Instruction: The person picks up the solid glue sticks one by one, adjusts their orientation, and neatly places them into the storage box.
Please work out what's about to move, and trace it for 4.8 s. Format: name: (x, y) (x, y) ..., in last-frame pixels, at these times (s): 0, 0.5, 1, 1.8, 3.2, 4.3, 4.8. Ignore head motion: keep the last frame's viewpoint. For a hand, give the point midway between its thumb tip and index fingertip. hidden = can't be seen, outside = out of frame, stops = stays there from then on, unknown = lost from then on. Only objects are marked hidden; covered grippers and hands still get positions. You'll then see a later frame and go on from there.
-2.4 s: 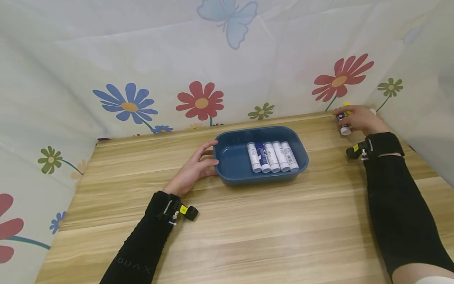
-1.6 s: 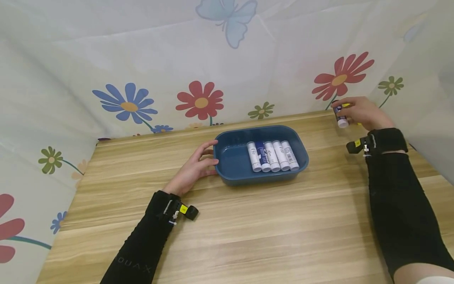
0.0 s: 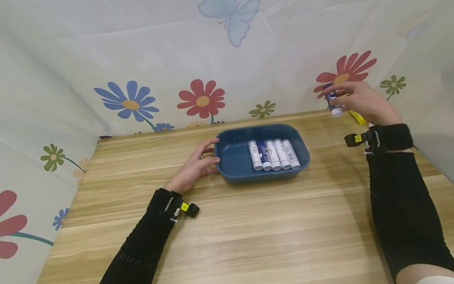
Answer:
dark blue glue stick with white base: (333, 101) (329, 100) (323, 99) (309, 102) (289, 115) (272, 128) (263, 136)
right hand: (327, 99) (323, 98) (318, 98) (305, 103) (285, 116) (267, 130) (259, 137)

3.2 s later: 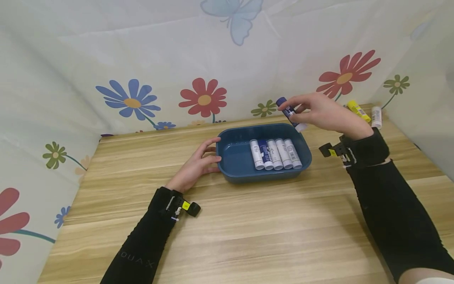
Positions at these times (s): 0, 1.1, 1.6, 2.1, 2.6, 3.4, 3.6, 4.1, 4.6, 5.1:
dark blue glue stick with white base: (292, 114) (274, 127) (264, 136) (260, 142) (256, 147) (253, 153) (251, 154) (248, 158) stops
right hand: (287, 116) (269, 129) (261, 136) (253, 140) (250, 145) (247, 151) (246, 151) stops

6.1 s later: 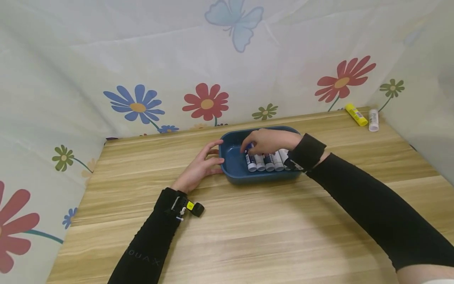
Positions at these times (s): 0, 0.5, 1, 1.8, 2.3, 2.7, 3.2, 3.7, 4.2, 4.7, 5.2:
right hand: (249, 153) (261, 133) (269, 124) (280, 117) (284, 115) (287, 113) (299, 107) (313, 103) (323, 103) (335, 99) (345, 96)

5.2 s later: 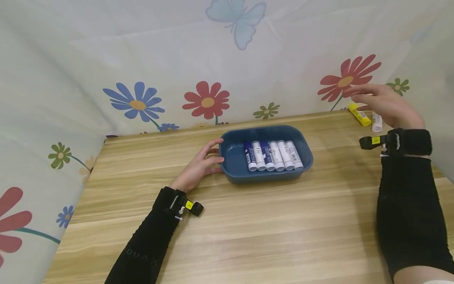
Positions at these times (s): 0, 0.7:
right hand: (348, 95) (358, 95)

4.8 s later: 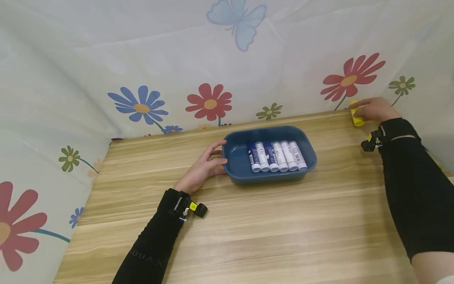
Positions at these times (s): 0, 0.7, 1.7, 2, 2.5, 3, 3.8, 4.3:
yellow glue stick: (356, 114) (346, 108) (334, 107) (329, 105) (319, 104) (307, 107) (293, 116) (288, 119)
right hand: (351, 111) (343, 105) (330, 104) (325, 104) (317, 106) (307, 109) (292, 118) (287, 121)

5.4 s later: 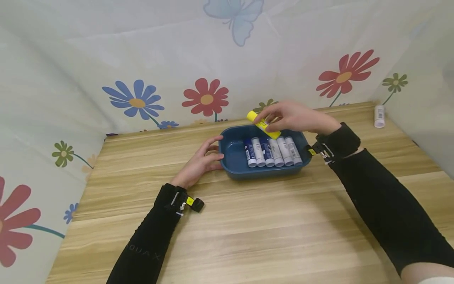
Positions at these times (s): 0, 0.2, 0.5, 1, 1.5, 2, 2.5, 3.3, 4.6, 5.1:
yellow glue stick: (264, 125) (260, 126) (254, 132) (248, 139) (248, 147) (248, 149) (244, 151) stops
right hand: (264, 127) (260, 129) (253, 135) (246, 142) (245, 148) (244, 150) (240, 151) (240, 154) (239, 146) (246, 130)

